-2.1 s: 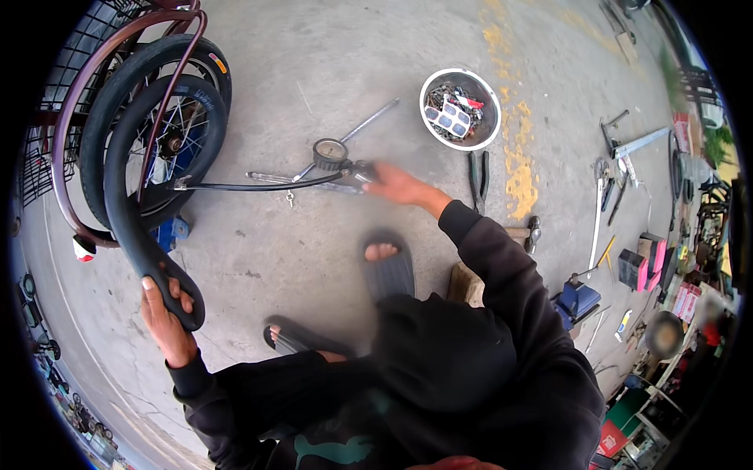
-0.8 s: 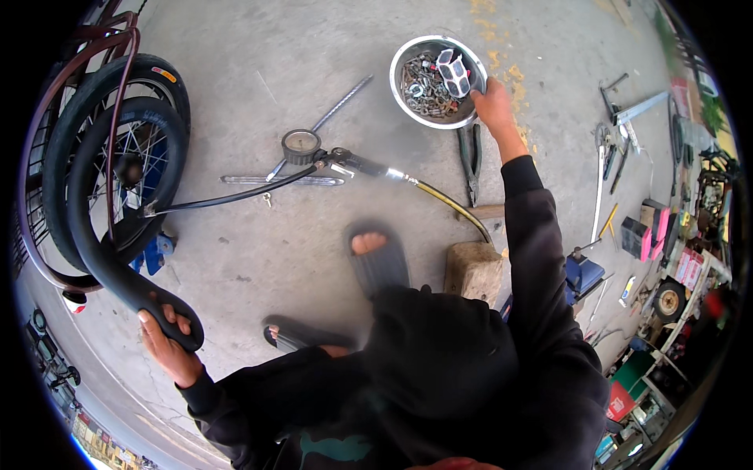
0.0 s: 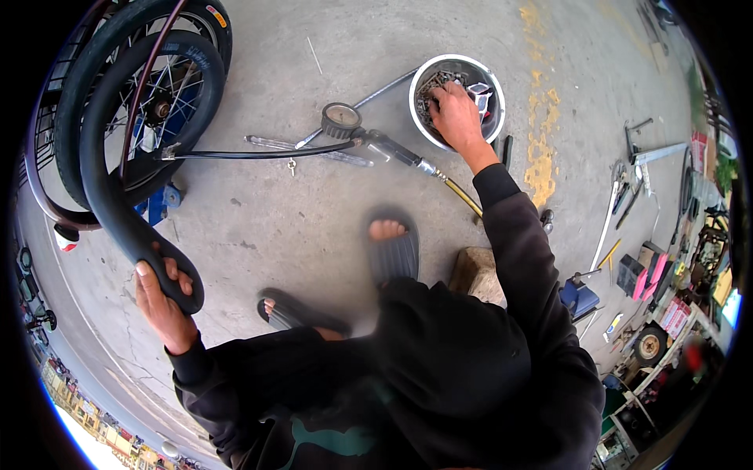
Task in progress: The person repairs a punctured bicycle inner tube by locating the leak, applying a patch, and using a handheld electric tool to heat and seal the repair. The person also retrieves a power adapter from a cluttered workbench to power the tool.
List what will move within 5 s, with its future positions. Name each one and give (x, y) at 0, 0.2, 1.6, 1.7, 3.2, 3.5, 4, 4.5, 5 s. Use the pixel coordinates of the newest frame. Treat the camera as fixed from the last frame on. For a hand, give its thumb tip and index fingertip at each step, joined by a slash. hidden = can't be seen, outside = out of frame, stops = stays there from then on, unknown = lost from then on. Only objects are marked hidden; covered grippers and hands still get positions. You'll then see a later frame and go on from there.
black rubber inner tube: (96, 182) (96, 184) (127, 206) (129, 208) (145, 187) (152, 164) (165, 152) (152, 153) (156, 167)
small metal screw: hidden hidden (114, 251) (116, 258) (143, 261) (148, 258) (169, 225) (168, 234) (166, 243)
left hand: (139, 266)/(157, 245) (140, 265)/(158, 244) (113, 305)/(133, 261) (113, 305)/(132, 261) (138, 286)/(150, 238) (149, 260)/(171, 237) (162, 241)/(175, 221) (148, 248)/(167, 232) (153, 258)/(172, 237)
right hand: (435, 103)/(433, 94) (434, 102)/(434, 93) (111, 271)/(100, 266) (114, 274)/(101, 272) (149, 262)/(138, 261) (159, 250)/(144, 254) (172, 232)/(176, 226) (177, 200)/(190, 198) (167, 243)/(170, 239)

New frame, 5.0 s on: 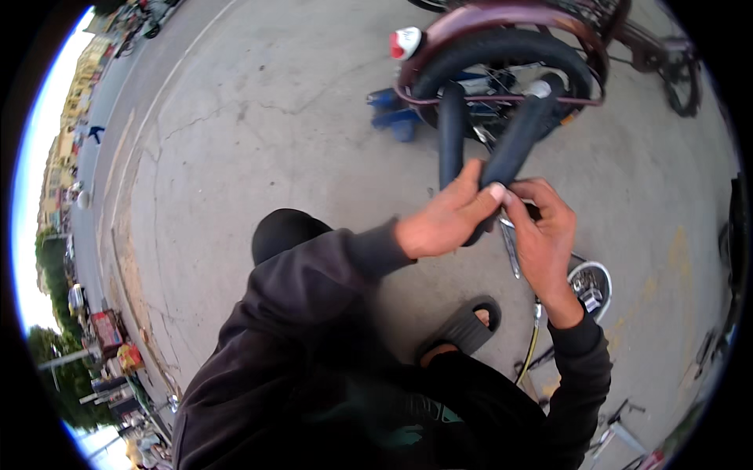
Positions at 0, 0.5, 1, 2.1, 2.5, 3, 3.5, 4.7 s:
black rubber inner tube: (513, 147) (457, 107) (448, 89) (453, 43) (496, 94) (516, 102) (521, 96) (471, 87)
small metal screw: (505, 192) (475, 141) (462, 118) (476, 61) hidden hidden hidden hidden
small metal valve key: (488, 222) (488, 222) (488, 222) hidden hidden hidden hidden (498, 134)
left hand: (500, 187)/(494, 188) (467, 181)/(462, 134) (448, 148)/(447, 101) (439, 138)/(463, 125) (469, 143)/(469, 135) (489, 116)/(495, 119) (486, 122)/(495, 133) (474, 121)/(479, 132)
right hand: (509, 194)/(510, 195) (515, 158)/(520, 152) (484, 154)/(492, 158) (480, 226)/(479, 222) (474, 239)/(476, 224) (492, 227)/(488, 215) (495, 223)/(494, 217) (506, 137)/(501, 133)

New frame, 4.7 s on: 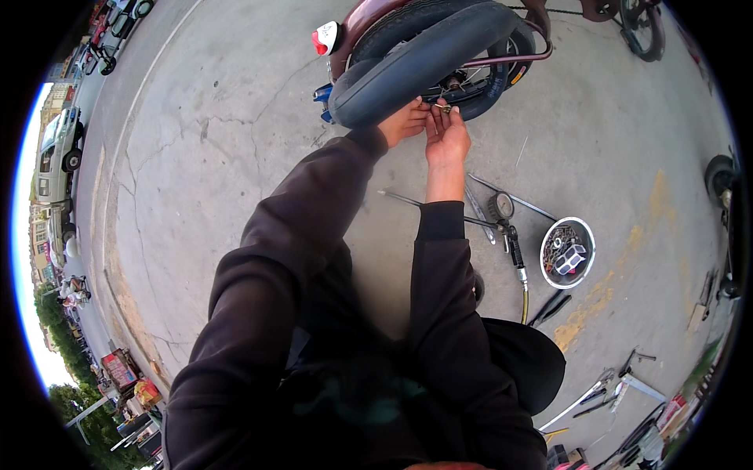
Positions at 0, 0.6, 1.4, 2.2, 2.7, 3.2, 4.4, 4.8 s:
black rubber inner tube: (412, 65) (394, 60) (389, 59) (376, 43) (454, 83) (493, 94) (461, 82) (457, 83)
small metal valve key: (444, 107) (445, 109) (445, 111) (459, 110) hidden hidden hidden hidden
left hand: (420, 97)/(428, 107) (418, 95)/(426, 108) (418, 95)/(426, 107) (415, 97)/(425, 108) (427, 102)/(433, 109) (445, 99)/(449, 106) (433, 105)/(433, 110) (430, 110)/(430, 114)
right hand: (456, 107)/(451, 104) (449, 108)/(445, 108) (443, 107)/(443, 111) (431, 105)/(427, 121) (437, 106)/(427, 126) (434, 109)/(436, 121) (430, 116)/(431, 130) (430, 121)/(432, 130)

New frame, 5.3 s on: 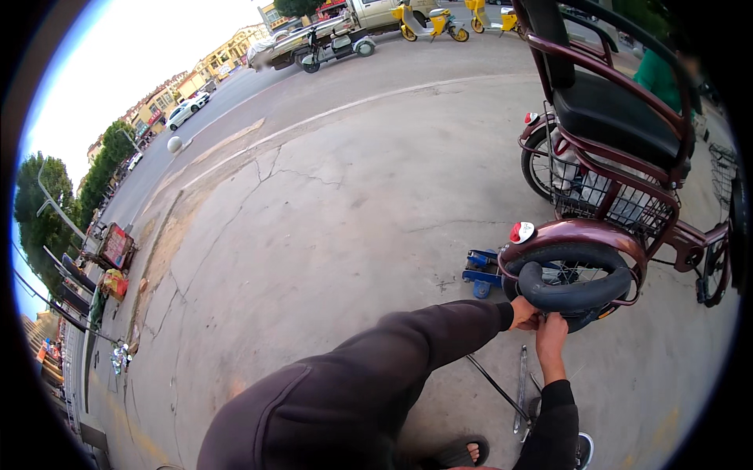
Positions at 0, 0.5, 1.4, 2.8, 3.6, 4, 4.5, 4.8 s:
black rubber inner tube: (576, 296) (576, 297) (582, 293) (550, 268) (568, 290) (575, 290) (561, 273) (553, 259)
right hand: (544, 316)/(547, 311) (550, 313)/(546, 322) (546, 318)/(550, 323) (542, 315)/(536, 328) (551, 312)/(544, 325) (554, 313)/(545, 325) (551, 313)/(541, 325) (548, 311)/(549, 316)

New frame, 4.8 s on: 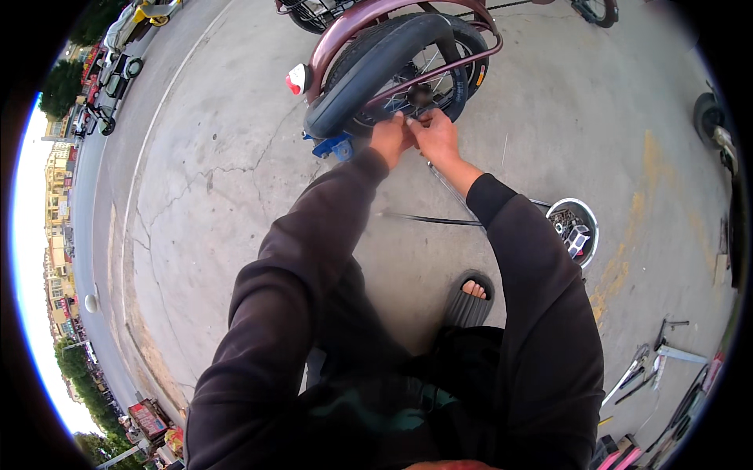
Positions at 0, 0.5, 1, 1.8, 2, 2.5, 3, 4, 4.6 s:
black rubber inner tube: (371, 73) (366, 73) (396, 108) (441, 161) (441, 161) (333, 42) (333, 40) (286, 72) (399, 135)
small metal valve key: (411, 119) (416, 119) (441, 136) (514, 205) hidden hidden hidden hidden hidden
left hand: (405, 119)/(411, 123) (399, 111)/(411, 118) (430, 133)/(432, 139) (446, 234)/(450, 213) (448, 214)/(452, 203) (336, 107)/(339, 94) (280, 89)/(266, 70) (298, 163)/(279, 148) (386, 197)/(398, 189)
right hand: (414, 119)/(421, 123) (420, 120)/(425, 117) (449, 140)/(442, 141) (517, 198)/(517, 206) (519, 193)/(524, 195) (430, 56)/(444, 42) (448, 45)/(453, 41) (363, 39)/(367, 34) (449, 57)/(467, 67)

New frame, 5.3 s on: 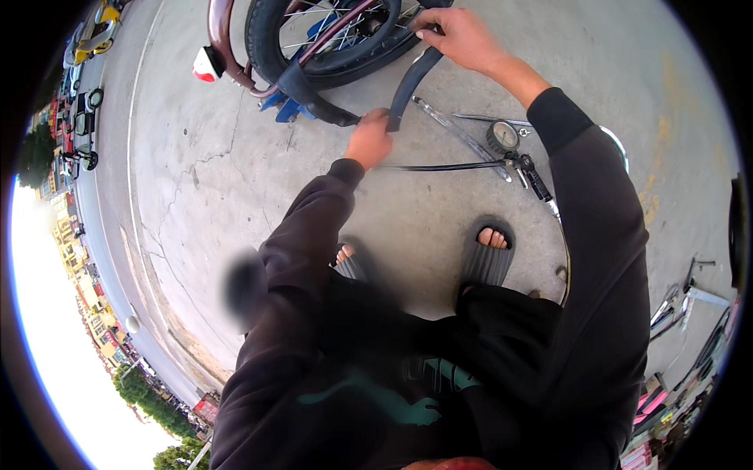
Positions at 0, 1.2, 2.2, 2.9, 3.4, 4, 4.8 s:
black rubber inner tube: (406, 87) (360, 66) (360, 66) (360, 66) (360, 66) hidden hidden

